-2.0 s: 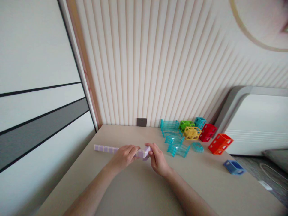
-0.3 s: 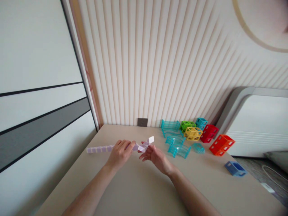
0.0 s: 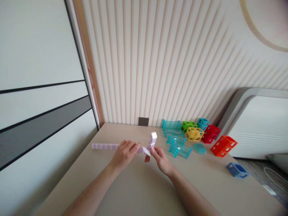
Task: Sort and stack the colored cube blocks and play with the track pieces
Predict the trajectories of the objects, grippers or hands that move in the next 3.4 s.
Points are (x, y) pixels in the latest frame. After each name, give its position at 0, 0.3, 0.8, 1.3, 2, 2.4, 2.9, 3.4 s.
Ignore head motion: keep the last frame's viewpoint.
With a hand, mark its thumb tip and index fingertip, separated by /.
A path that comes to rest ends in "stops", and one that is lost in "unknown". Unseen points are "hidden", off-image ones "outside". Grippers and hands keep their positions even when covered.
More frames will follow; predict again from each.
purple and white snake puzzle: (119, 147) (122, 146) (120, 151) (119, 149) (122, 147) (123, 146) (121, 149) (124, 153)
left hand: (137, 148)/(140, 146) (138, 150)/(141, 148) (142, 155)/(143, 149) (143, 154)/(142, 148) (139, 151)/(141, 148) (136, 149)/(142, 145) (140, 152)/(143, 147) (143, 158)/(145, 155)
right hand: (151, 146)/(147, 158) (150, 144)/(151, 161) (150, 144)/(146, 147) (147, 156)/(144, 144) (149, 146)/(151, 163) (150, 147)/(146, 158) (146, 148)/(145, 160) (149, 157)/(154, 163)

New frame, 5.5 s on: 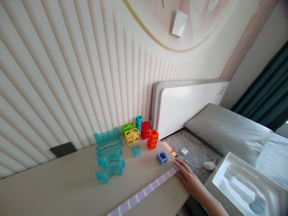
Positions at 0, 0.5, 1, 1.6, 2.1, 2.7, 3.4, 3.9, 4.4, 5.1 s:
right hand: (176, 172)/(172, 162) (178, 171)/(176, 159) outside outside outside outside outside outside outside (115, 156)/(117, 148)

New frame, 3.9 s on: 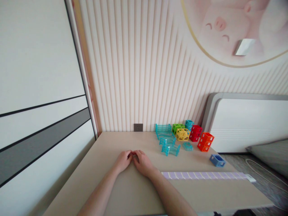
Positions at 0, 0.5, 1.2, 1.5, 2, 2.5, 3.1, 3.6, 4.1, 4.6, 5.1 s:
curved teal track piece: (171, 152) (171, 152) (171, 152) (170, 151) (167, 152) (143, 151) (133, 149) (130, 151) stops
curved teal track piece: (167, 142) (167, 142) (167, 142) (168, 140) (166, 140) (144, 139) (134, 138) (130, 140) (129, 138) (127, 133) (127, 133)
curved teal track piece: hidden hidden hidden (169, 145) (167, 144) (144, 144) (133, 142) (133, 144) (134, 144) (139, 144) (146, 141)
curved teal track piece: hidden hidden hidden (169, 148) (166, 148) (144, 147) (134, 145) (129, 147) (126, 145) (124, 144) (121, 146)
left hand: (131, 155)/(134, 156) (132, 155)/(134, 156) (151, 145)/(152, 143) (164, 140)/(160, 139) (161, 139)/(159, 138) (137, 139)/(138, 137) (130, 141)/(126, 137) (123, 140)/(122, 139) (124, 142)/(121, 141) (119, 141)/(118, 141) (114, 143)/(115, 143)
right hand: (135, 159)/(131, 155) (135, 158)/(132, 155) (178, 137)/(176, 135) (177, 139)/(177, 139) (170, 140)/(172, 139) (147, 141)/(148, 138) (136, 143)/(139, 138) (134, 152)/(134, 140) (134, 151)/(133, 144) (140, 144)/(142, 140) (148, 143)/(149, 141)

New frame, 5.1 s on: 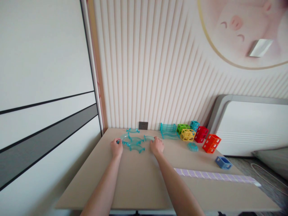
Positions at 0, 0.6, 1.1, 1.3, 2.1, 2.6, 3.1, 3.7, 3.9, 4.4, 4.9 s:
curved teal track piece: (126, 143) (128, 141) (131, 141) (132, 139) (131, 140) (132, 139) stops
long teal track piece: (170, 136) (170, 136) (170, 136) (170, 136) (163, 132) (126, 138) (111, 141) (117, 143) stops
long teal track piece: hidden hidden hidden (169, 133) (165, 130) (134, 135) (159, 136) (156, 138) stops
left hand: (120, 139)/(121, 140) (123, 141)/(124, 141) (126, 143)/(128, 138) (123, 142)/(126, 140) (123, 142)/(126, 135) (129, 138)/(121, 130) (112, 139)/(108, 135) (118, 141)/(115, 134) (118, 141)/(114, 134) (116, 142)/(112, 137) (118, 142)/(113, 136)
right hand: (153, 141)/(154, 139) (136, 147)/(134, 144) (137, 144)/(135, 143) (142, 139)/(140, 136) (164, 134)/(164, 131) (133, 137)/(134, 135) (160, 138)/(160, 137) (166, 129)/(166, 123) (169, 132)/(166, 125) (169, 130)/(167, 127) (168, 132)/(166, 129)

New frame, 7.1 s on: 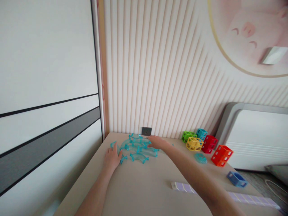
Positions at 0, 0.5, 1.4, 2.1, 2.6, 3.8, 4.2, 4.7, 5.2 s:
small round teal piece: (201, 158) (201, 158) (168, 156) (164, 159) stops
orange cube block: (219, 160) (219, 160) (219, 160) (219, 160) hidden (138, 152) (140, 155) (129, 153) (111, 163)
orange cube block: (222, 156) (222, 156) (222, 156) (222, 156) (222, 156) (145, 153) (147, 154) (152, 152) (145, 159)
orange cube block: (226, 151) (226, 151) (226, 151) (226, 151) (226, 151) (155, 157) (157, 157) (162, 156) (156, 161)
left hand: (120, 150)/(115, 143) (119, 150)/(115, 144) (119, 149)/(115, 145) (118, 149)/(115, 145) (118, 149)/(115, 145) (141, 152)/(135, 144) (143, 155)/(139, 151) (132, 152)/(128, 150) (114, 162)/(117, 153)
right hand: (148, 148)/(146, 140) (165, 143)/(164, 138) (167, 159)/(166, 151) (166, 148)/(165, 142) (210, 153)/(208, 152) (151, 159)/(150, 152) (150, 160)/(148, 158) (155, 157)/(154, 155) (148, 163)/(147, 161)

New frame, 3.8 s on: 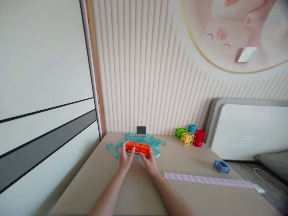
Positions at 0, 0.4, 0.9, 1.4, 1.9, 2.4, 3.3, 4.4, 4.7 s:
orange cube block: (130, 147) (132, 150) (121, 148) (107, 158) (108, 154) stops
orange cube block: (138, 149) (139, 149) (144, 147) (137, 153) (135, 156) (124, 144) (118, 136) stops
orange cube block: (146, 151) (148, 151) (152, 150) (146, 154) (143, 156) (147, 153) (140, 160) stops
yellow cube block cluster: (187, 139) (187, 139) (187, 139) (187, 139) (187, 139) (187, 139) (187, 139) (145, 143) (144, 146)
left hand: (133, 147)/(128, 141) (135, 150)/(132, 147) (124, 147)/(122, 146) (110, 158)/(113, 150) (121, 158)/(122, 147) (125, 145)/(128, 141) (120, 135)/(118, 132) (140, 152)/(136, 139) (138, 151)/(136, 140)
right hand: (141, 152)/(142, 147) (141, 153)/(140, 152) (145, 151)/(145, 149) (140, 156)/(139, 155) (138, 160)/(136, 158) (142, 157)/(142, 155) (151, 148)/(151, 145) (151, 145)/(152, 147) (149, 152)/(148, 151)

